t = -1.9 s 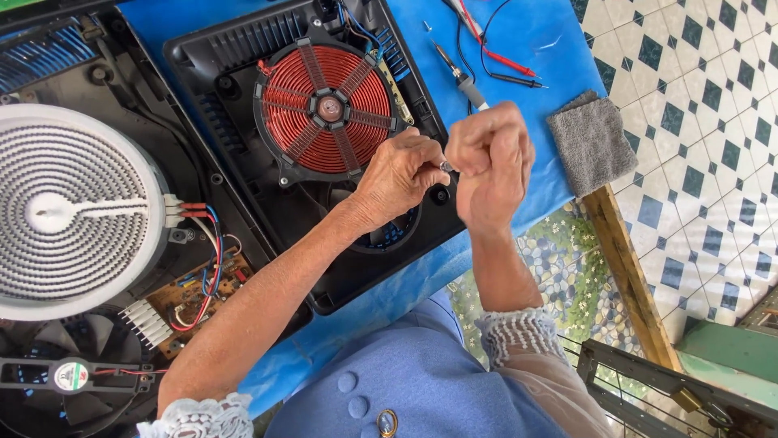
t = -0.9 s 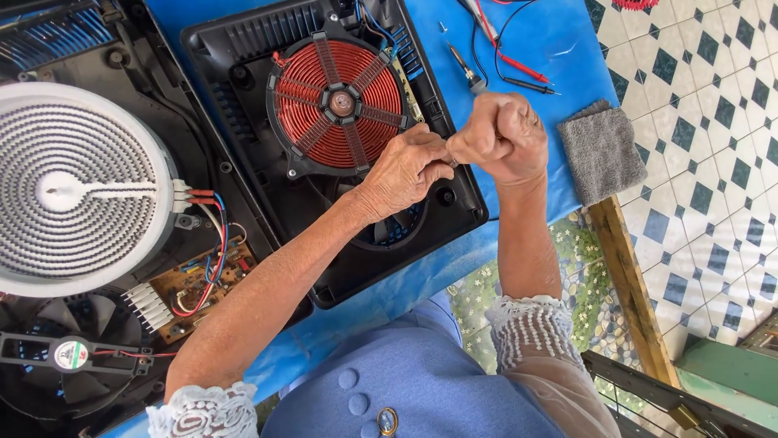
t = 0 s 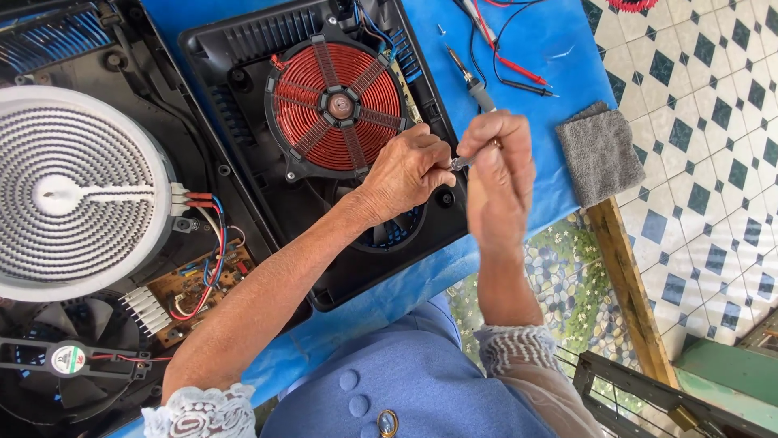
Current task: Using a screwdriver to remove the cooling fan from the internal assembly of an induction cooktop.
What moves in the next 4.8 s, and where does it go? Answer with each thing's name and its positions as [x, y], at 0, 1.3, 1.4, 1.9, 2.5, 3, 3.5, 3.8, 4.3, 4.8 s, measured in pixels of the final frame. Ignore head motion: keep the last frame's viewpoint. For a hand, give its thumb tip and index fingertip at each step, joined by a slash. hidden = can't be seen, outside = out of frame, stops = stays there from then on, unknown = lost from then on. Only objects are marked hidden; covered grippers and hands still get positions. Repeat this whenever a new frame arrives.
clear tester screwdriver with gold cap: [474, 156] [463, 162] [463, 162] [463, 160] [459, 162] [461, 165] [461, 171] [467, 160] [466, 152] [495, 175]
left hand: [456, 166]/[434, 174] [448, 174]/[426, 177] [443, 167]/[424, 176] [443, 175]/[428, 178] [431, 181]/[421, 178] [436, 182]/[422, 177] [438, 183]/[421, 173] [450, 180]/[427, 175] [441, 181]/[424, 171] [434, 177]/[428, 166]
right hand: [494, 146]/[481, 138] [497, 140]/[464, 168] [504, 133]/[471, 158] [489, 121]/[462, 146] [500, 112]/[470, 131] [494, 121]/[462, 123] [504, 124]/[475, 119] [522, 107]/[485, 113] [510, 84]/[480, 102] [537, 143]/[518, 155]

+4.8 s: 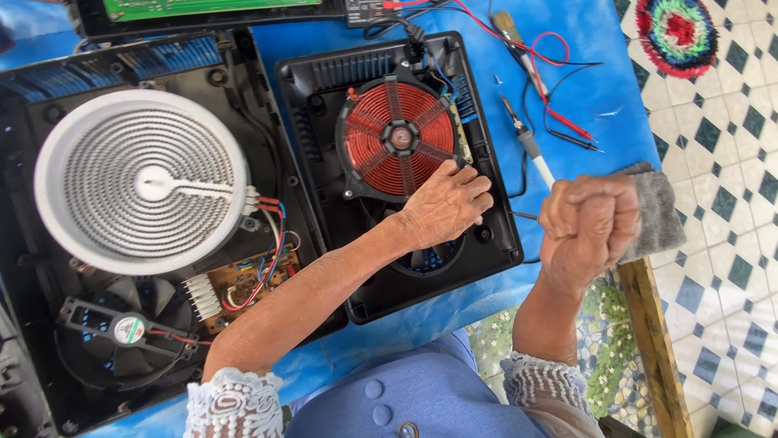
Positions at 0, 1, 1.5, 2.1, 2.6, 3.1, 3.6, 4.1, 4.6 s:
clear tester screwdriver with gold cap: [550, 220] [545, 226] [546, 227] [601, 115] [578, 97] [552, 94] [544, 214] [526, 200] [525, 200]
black cooling fan with bracket: [427, 248] [427, 248] [427, 248] [427, 248] [427, 248] [427, 248] [427, 248] [427, 248] [438, 228]
small silver screw: hidden [514, 193] [515, 199] hidden hidden [507, 77] stops
left hand: [479, 214]/[475, 203] [508, 190]/[487, 196] [511, 184]/[503, 207] [508, 328]/[510, 300] [373, 278]/[360, 252] [371, 259]/[367, 242] [380, 259]/[374, 245] [373, 256]/[376, 233] [411, 242]/[422, 216]
right hand: [595, 197]/[574, 206] [527, 196]/[523, 195] [508, 196]/[519, 195] [576, 87]/[571, 89] [517, 70]/[519, 73] [525, 87]/[521, 92] [587, 177]/[555, 180] [597, 169]/[577, 167] [589, 164]/[572, 161]

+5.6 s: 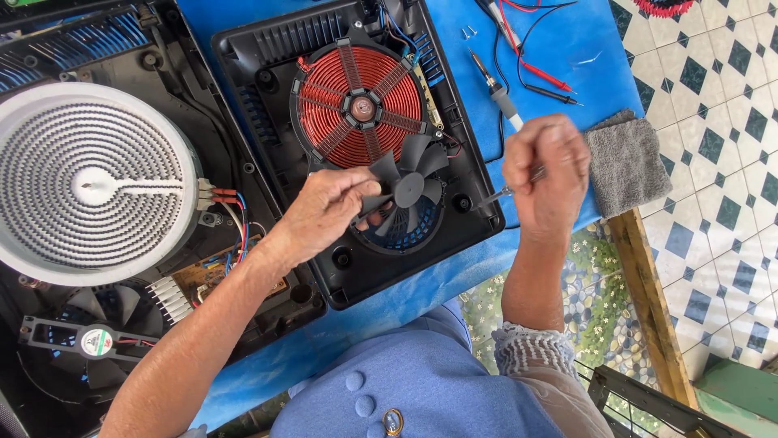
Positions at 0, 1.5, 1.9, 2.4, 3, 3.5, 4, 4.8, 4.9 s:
clear tester screwdriver with gold cap: [517, 185] [426, 142] [425, 146] [424, 152] [516, 106] [500, 103] [494, 105] [499, 110] [497, 111]
black cooling fan with bracket: [408, 189] [335, 142] [335, 155] [337, 159] [348, 175] [341, 169] [344, 177] stops
left hand: [380, 185]/[394, 204] [246, 130]/[311, 141] [266, 150]/[320, 147] [255, 149]/[312, 155] [280, 158]/[322, 160] [279, 153]/[319, 157] [286, 154]/[320, 159] [282, 159]/[318, 172] [282, 158]/[318, 172]
right hand: [557, 125]/[531, 140] [389, 130]/[405, 142] [382, 135]/[403, 148] [388, 143]/[404, 153] [564, 56]/[535, 68] [516, 70]/[492, 83] [466, 94]/[486, 101] [496, 100]/[504, 95] [494, 107]/[502, 98]

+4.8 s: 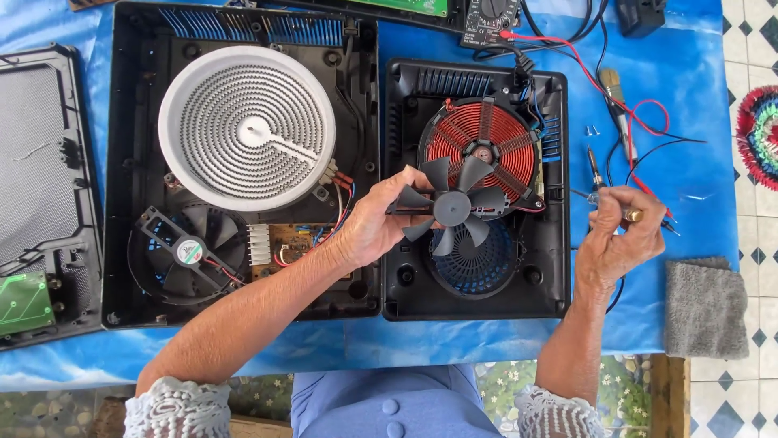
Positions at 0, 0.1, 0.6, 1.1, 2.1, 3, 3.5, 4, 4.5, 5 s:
clear tester screwdriver with gold cap: [608, 206] [607, 206] [626, 217] [648, 212] [585, 204] [578, 174] [585, 180] [591, 195] [590, 202] [574, 213]
black cooling fan with bracket: [452, 208] [453, 208] [453, 211] [454, 213] [454, 212] [477, 164] [481, 171] [472, 177] [478, 193] [490, 217]
left hand: [408, 169]/[427, 193] [409, 169]/[428, 192] [416, 175]/[429, 193] [419, 177]/[427, 199] [425, 182]/[440, 186] [434, 131]/[456, 143] [443, 152]/[464, 147] [418, 134]/[455, 149] [434, 148]/[470, 161] [459, 171]/[489, 185]
right hand: [611, 195]/[616, 195] [607, 201]/[615, 196] [645, 224]/[644, 217] [650, 225]/[656, 216] [567, 193]/[566, 179] [555, 167]/[558, 168] [557, 176]/[564, 180] [553, 186]/[557, 190] [547, 201]/[553, 200] [536, 210]/[537, 201]

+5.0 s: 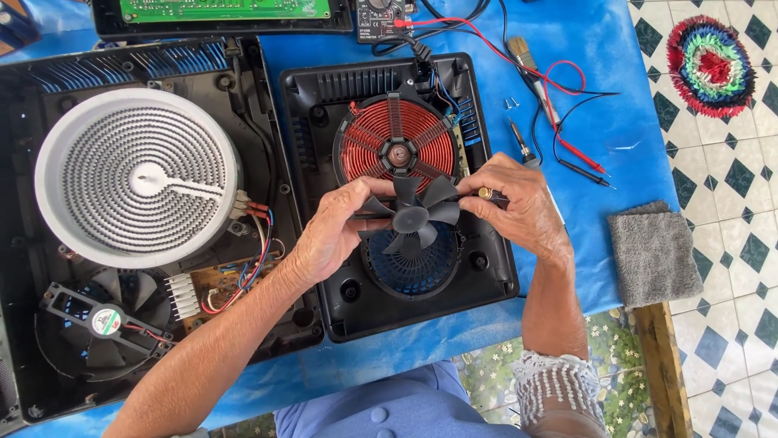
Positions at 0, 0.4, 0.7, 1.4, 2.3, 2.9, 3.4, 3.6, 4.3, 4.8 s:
clear tester screwdriver with gold cap: [494, 197] [492, 195] [499, 189] [490, 194] [489, 206] [495, 209] [510, 193] [556, 170] [556, 177] [544, 172]
black cooling fan with bracket: [411, 219] [411, 221] [420, 218] [414, 224] [417, 235] [423, 247] [419, 243] [414, 235] [409, 234] [404, 219]
left hand: [363, 181]/[403, 186] [367, 180]/[403, 188] [374, 186]/[391, 226] [375, 192]/[386, 221] [385, 198]/[380, 232] [388, 232]/[381, 261] [377, 237]/[376, 255] [377, 224]/[370, 249] [378, 207]/[352, 253] [369, 201]/[362, 251]
right hand: [457, 201]/[456, 192] [455, 202]/[458, 199] [461, 194]/[464, 193] [455, 204]/[457, 201] [454, 228]/[462, 220] [459, 231]/[466, 226] [471, 211]/[468, 205] [548, 150]/[532, 165] [594, 156]/[564, 159] [583, 165]/[571, 158]

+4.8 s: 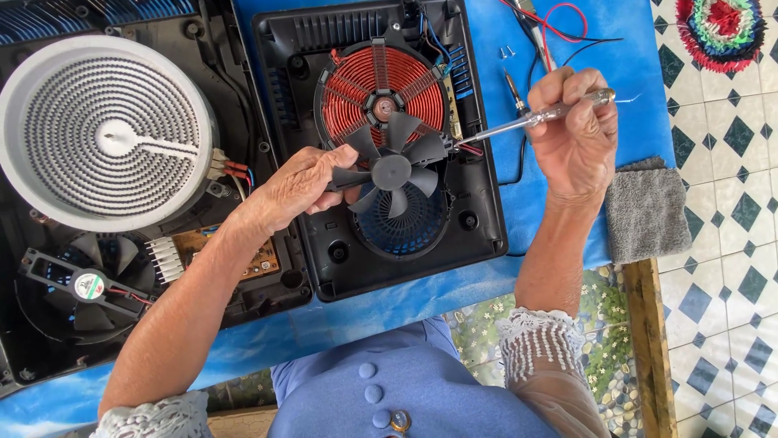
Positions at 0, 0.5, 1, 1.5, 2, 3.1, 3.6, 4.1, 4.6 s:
clear tester screwdriver with gold cap: [539, 118] [529, 123] [551, 137] [486, 143] [501, 139] [615, 186] [540, 188] [543, 185] [520, 188]
black cooling fan with bracket: [391, 172] [393, 177] [395, 174] [402, 182] [418, 187] [431, 182] [431, 187] [428, 181] [425, 175]
left hand: [354, 151]/[349, 206] [358, 152]/[349, 211] [356, 150]/[352, 205] [359, 165]/[364, 212] [369, 175]/[357, 219] [377, 181]/[382, 222] [378, 193]/[358, 220] [378, 187]/[372, 214] [371, 179]/[369, 201]
right hand: [580, 108]/[568, 101] [552, 111]/[546, 107] [570, 100]/[554, 122] [456, 141]/[454, 148] [465, 143]/[466, 152] [651, 183]/[609, 181] [532, 204]/[523, 186] [521, 199]/[520, 181] [510, 204]/[507, 188]

